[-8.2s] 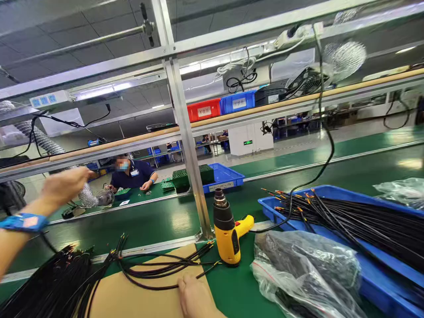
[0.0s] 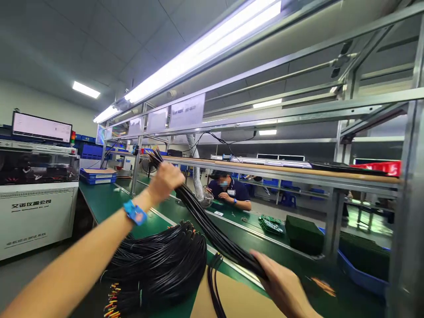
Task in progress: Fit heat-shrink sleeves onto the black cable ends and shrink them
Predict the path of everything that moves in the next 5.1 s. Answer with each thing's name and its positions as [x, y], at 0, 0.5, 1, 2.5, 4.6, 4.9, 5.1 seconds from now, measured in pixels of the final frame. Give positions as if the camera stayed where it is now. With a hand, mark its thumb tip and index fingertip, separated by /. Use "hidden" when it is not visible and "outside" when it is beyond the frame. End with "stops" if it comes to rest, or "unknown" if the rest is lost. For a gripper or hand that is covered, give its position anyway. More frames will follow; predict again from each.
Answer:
bundle of black cables: [209, 228] [232, 265] [299, 316] hidden [242, 294] [246, 285] [247, 276]
left hand: [182, 175]/[181, 178] [226, 235]/[226, 237] [226, 216]/[231, 221] unknown

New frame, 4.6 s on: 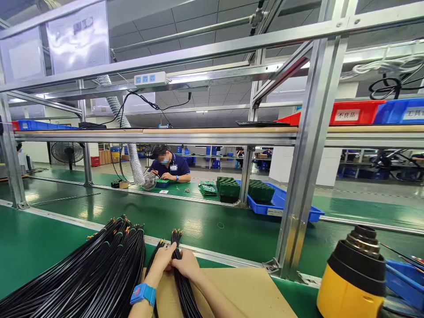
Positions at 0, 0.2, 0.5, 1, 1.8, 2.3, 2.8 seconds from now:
bundle of black cables: [185, 293] [188, 285] [189, 277] [189, 277] [190, 280] [190, 279] [193, 282]
left hand: [178, 242]/[178, 251] [185, 234]/[191, 246] [196, 245]/[193, 244] [195, 244]/[190, 243] [197, 247]/[193, 241] [200, 248]/[195, 243] [204, 255]/[200, 247]
right hand: [173, 261]/[177, 259] [180, 246]/[180, 245] [188, 228]/[190, 234] [172, 226]/[175, 231] [184, 198]/[182, 202] [198, 190]/[193, 198] [211, 192]/[208, 193]

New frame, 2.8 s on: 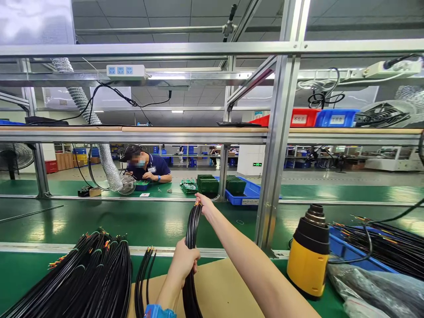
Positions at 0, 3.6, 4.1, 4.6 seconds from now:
black heat-shrink sleeve: hidden outside [314, 269] [303, 272]
right hand: [197, 191]/[194, 192] outside [320, 265]/[303, 259] [304, 264]/[299, 269]

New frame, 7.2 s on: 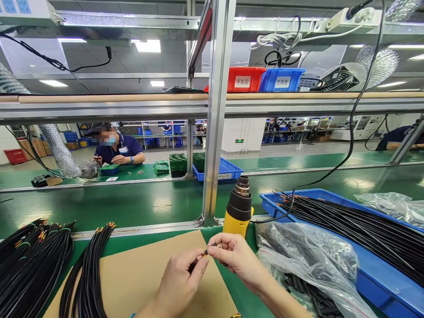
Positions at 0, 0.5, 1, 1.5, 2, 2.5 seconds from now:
black heat-shrink sleeve: [207, 252] [205, 251] [204, 254] [201, 258] [201, 258] [204, 261]
left hand: [205, 261]/[209, 266] [192, 265]/[189, 277] [193, 263]/[190, 277] [195, 263]/[193, 278] [196, 262]/[191, 282] [198, 266]/[191, 285]
right hand: [206, 249]/[210, 250] [203, 244]/[208, 251] [198, 254]/[201, 257] [195, 262]/[198, 263] [198, 262]/[197, 260] [202, 269]/[197, 264]

